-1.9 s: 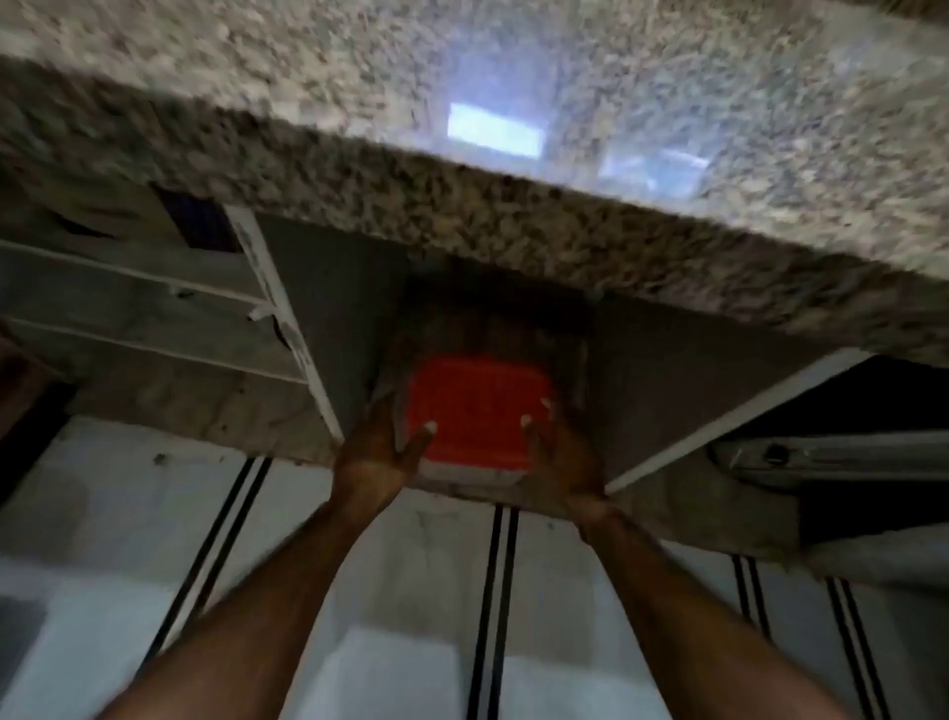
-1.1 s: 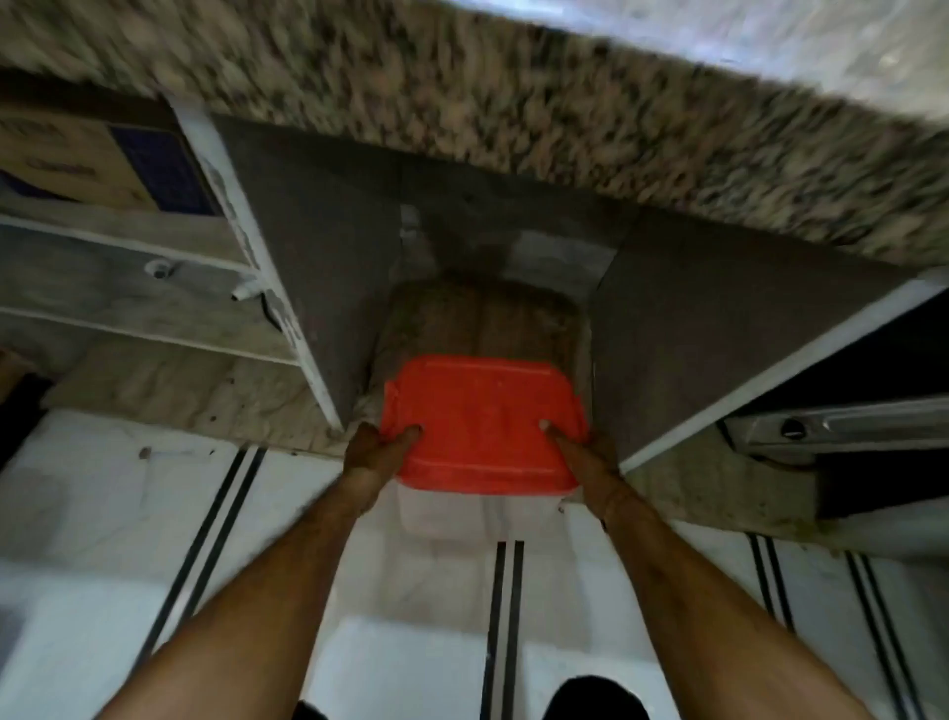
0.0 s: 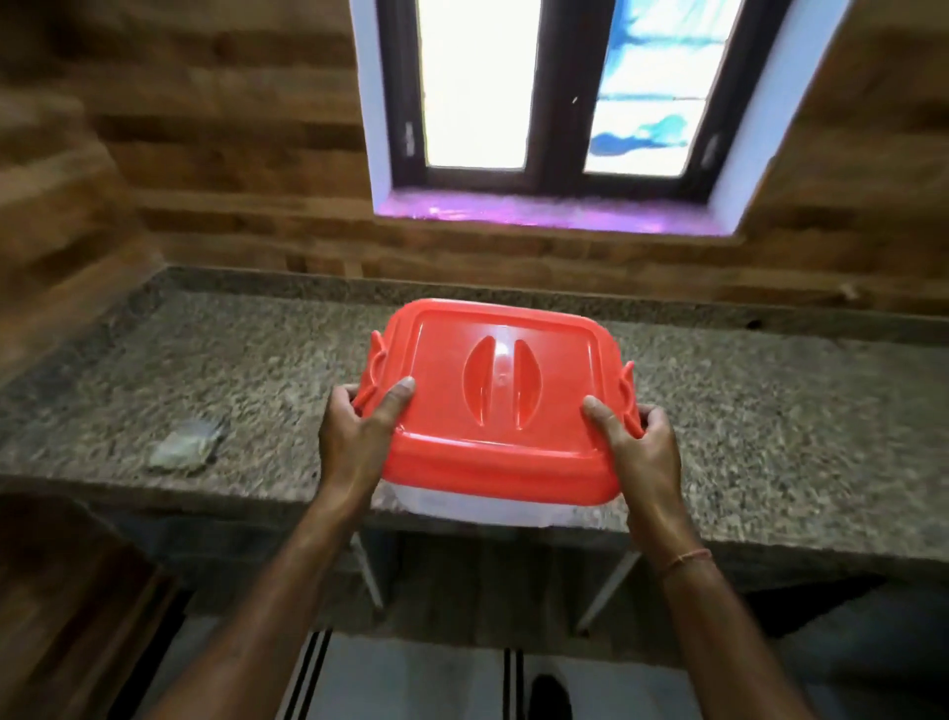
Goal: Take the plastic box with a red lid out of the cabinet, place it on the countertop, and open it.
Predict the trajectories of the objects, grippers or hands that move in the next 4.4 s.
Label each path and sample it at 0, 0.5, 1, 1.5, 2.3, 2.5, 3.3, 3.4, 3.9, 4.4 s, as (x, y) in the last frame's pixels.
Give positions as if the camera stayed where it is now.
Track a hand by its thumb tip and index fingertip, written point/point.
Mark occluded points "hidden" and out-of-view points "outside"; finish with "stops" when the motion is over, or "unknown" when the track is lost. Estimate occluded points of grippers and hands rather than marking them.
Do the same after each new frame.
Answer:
red plastic lid: (501, 390) (588, 311) (584, 309) (584, 306) (587, 301) (587, 297) (716, 265) (752, 274) (743, 372) (716, 402)
clear plastic box: (482, 506) (588, 378) (584, 369) (577, 376) (577, 376) (577, 376) (577, 376) (577, 376) (595, 328) (607, 325)
left hand: (409, 379)/(381, 390) (530, 302)/(499, 323) (512, 277)/(506, 323) (519, 272)/(503, 283) (536, 284)/(507, 281) (539, 281)/(503, 276) (646, 223)/(617, 242) (676, 241)/(632, 259) (670, 311)/(647, 308) (667, 306)/(646, 305)
right hand: (588, 397)/(618, 404) (643, 316)/(660, 328) (642, 299)/(650, 319) (652, 291)/(643, 328) (663, 283)/(659, 296) (656, 282)/(664, 296) (769, 283)/(780, 278) (804, 295)/(813, 289) (794, 363)/(799, 372) (757, 403)/(774, 403)

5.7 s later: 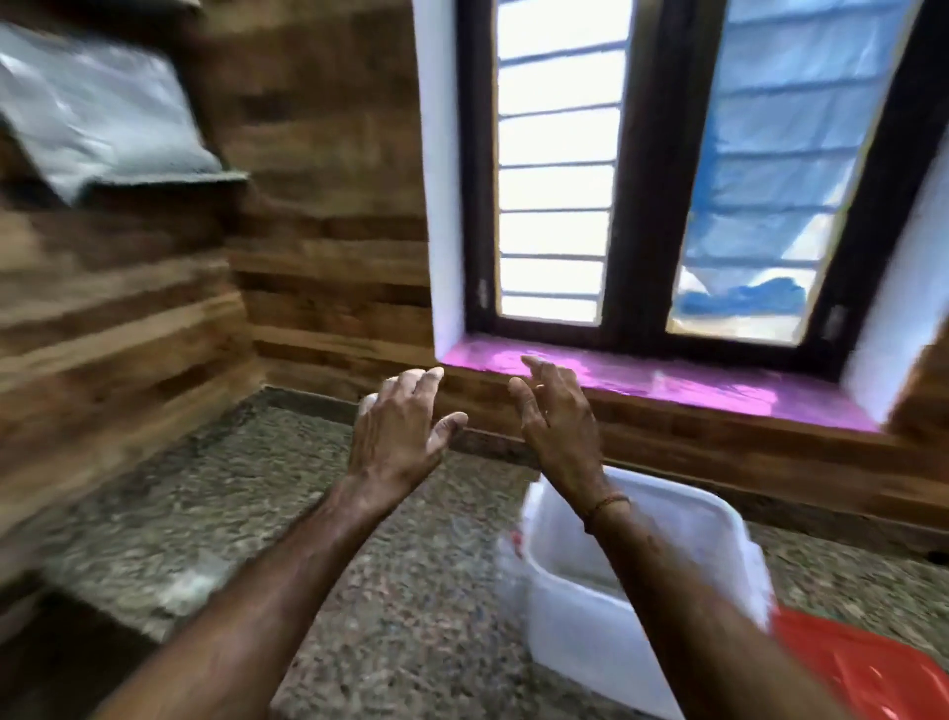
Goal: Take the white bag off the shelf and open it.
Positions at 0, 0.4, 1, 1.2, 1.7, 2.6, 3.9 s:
white zip bag: (101, 116) (101, 116) (101, 116) (101, 116) (93, 128) (168, 202) (379, 570)
left hand: (464, 416)/(435, 372) (206, 288)/(174, 244) (22, 87)/outside (10, 41)/outside (9, 16)/outside (83, 75)/(59, 78) (292, 544)/(272, 546)
right hand: (515, 383)/(523, 363) (272, 258)/(280, 236) (105, 103)/(117, 83) (88, 68)/(94, 40) (67, 42)/(53, 15) (189, 108)/(190, 116) (398, 495)/(403, 494)

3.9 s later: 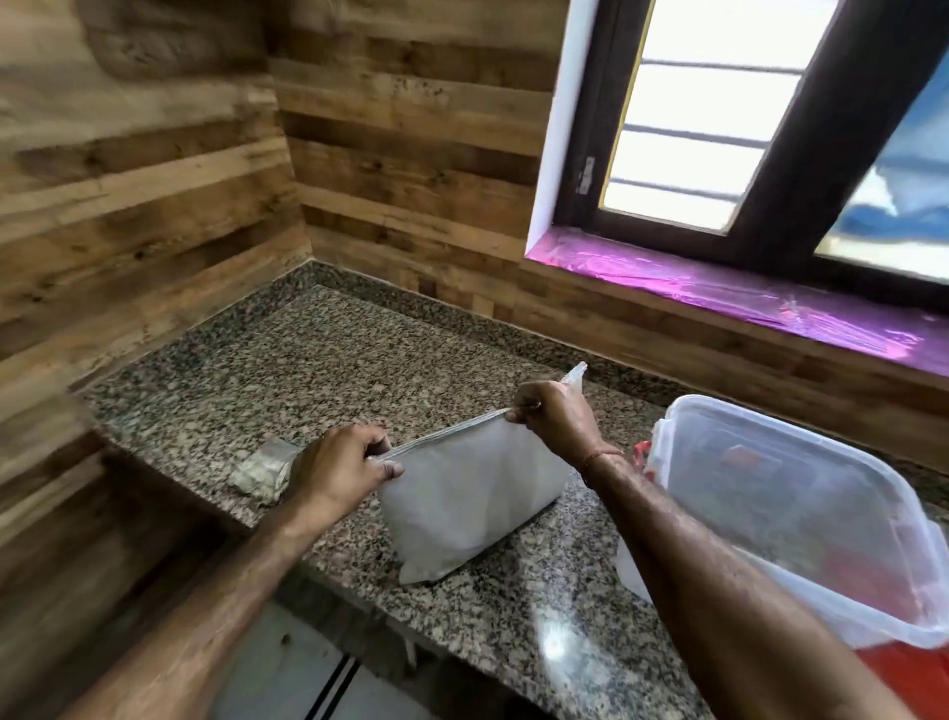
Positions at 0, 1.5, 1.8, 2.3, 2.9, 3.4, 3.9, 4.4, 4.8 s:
left hand: (407, 462)/(386, 462) (381, 494)/(365, 503) (454, 466)/(425, 438) (441, 475)/(421, 472) (440, 473)/(420, 471) (432, 484)/(404, 449) (397, 470)/(396, 484) (391, 482)/(409, 501) (423, 521)/(423, 523)
right hand: (511, 418)/(521, 419) (455, 420)/(469, 429) (462, 418)/(473, 429) (552, 376)/(559, 387) (598, 364)/(598, 360) (555, 355)/(541, 372) (573, 360)/(575, 372) (557, 372)/(571, 387) (560, 393)/(560, 387)

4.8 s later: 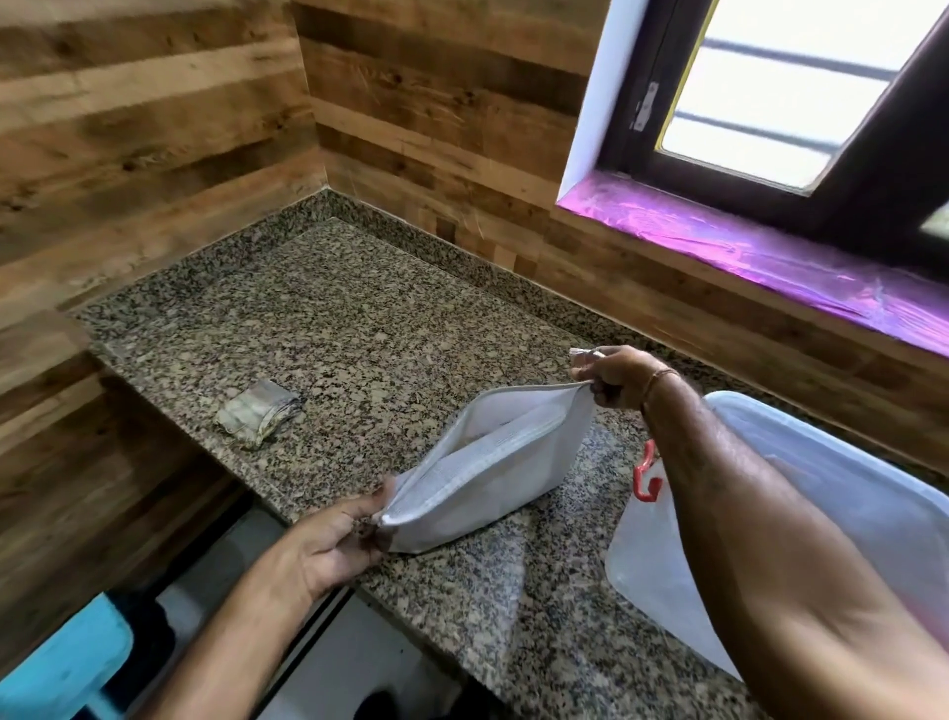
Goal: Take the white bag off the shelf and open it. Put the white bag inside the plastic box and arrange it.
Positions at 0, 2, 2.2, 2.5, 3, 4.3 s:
white zip bag: (486, 465) (478, 490) (465, 480) (478, 394) (765, 314) (859, 484)
right hand: (573, 371)/(574, 364) (528, 439)/(552, 443) (531, 431)/(551, 441) (571, 357)/(580, 376) (910, 288)/(886, 308) outside

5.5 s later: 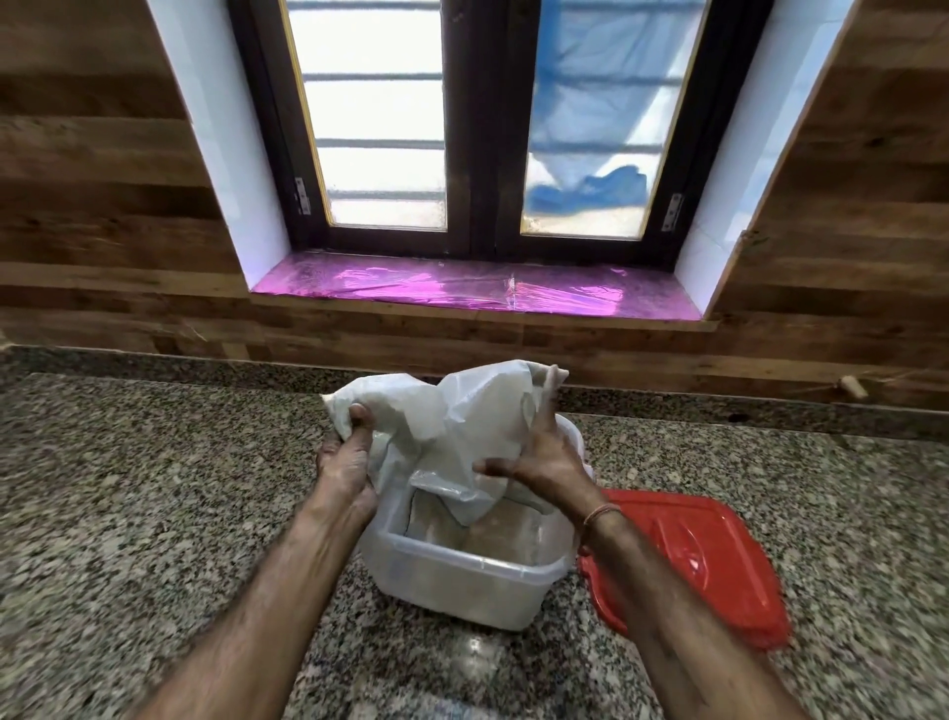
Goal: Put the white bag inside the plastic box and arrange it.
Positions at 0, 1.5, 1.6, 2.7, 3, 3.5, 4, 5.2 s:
white zip bag: (452, 430) (462, 464) (461, 464) (463, 445) (459, 447) (469, 450) (478, 447) (449, 465)
left hand: (366, 401)/(379, 405) (366, 398)/(364, 407) (362, 394)/(357, 402) (444, 355)/(436, 367) (463, 345)/(457, 350) (551, 309)/(542, 306) (540, 308)/(541, 312) (484, 378)/(468, 368)
right hand: (471, 468)/(558, 365) (571, 387)/(574, 391) (574, 386)/(577, 389) (546, 399)/(544, 393) (536, 402)/(547, 404) (530, 407)/(540, 406) (538, 373)/(548, 376) (515, 378)/(501, 377)

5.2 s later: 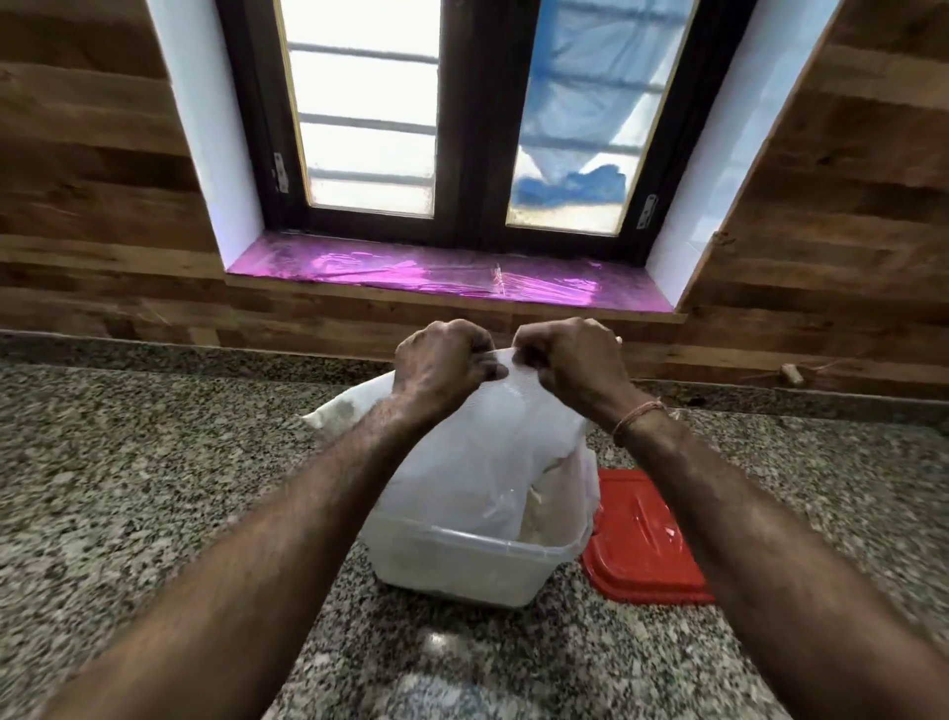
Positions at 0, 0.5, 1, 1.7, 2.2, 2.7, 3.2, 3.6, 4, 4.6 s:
white zip bag: (472, 445) (466, 431) (477, 432) (481, 431) (482, 418) (486, 433) (488, 434) (486, 418) (474, 432) (474, 436)
left hand: (508, 361)/(489, 352) (445, 341)/(420, 334) (425, 375)/(427, 307) (412, 415)/(408, 396) (411, 434)/(404, 437) (461, 384)/(416, 330) (442, 361)/(435, 368) (413, 371)/(405, 379) (414, 357)/(409, 371) (427, 356)/(417, 334)
right hand: (533, 362)/(520, 361) (531, 357)/(525, 357) (500, 340)/(503, 347) (457, 343)/(472, 338) (456, 305)/(473, 317) (453, 323)/(454, 325) (457, 336)/(452, 336) (508, 342)/(516, 351) (460, 363)/(484, 359) (466, 356)/(476, 362)

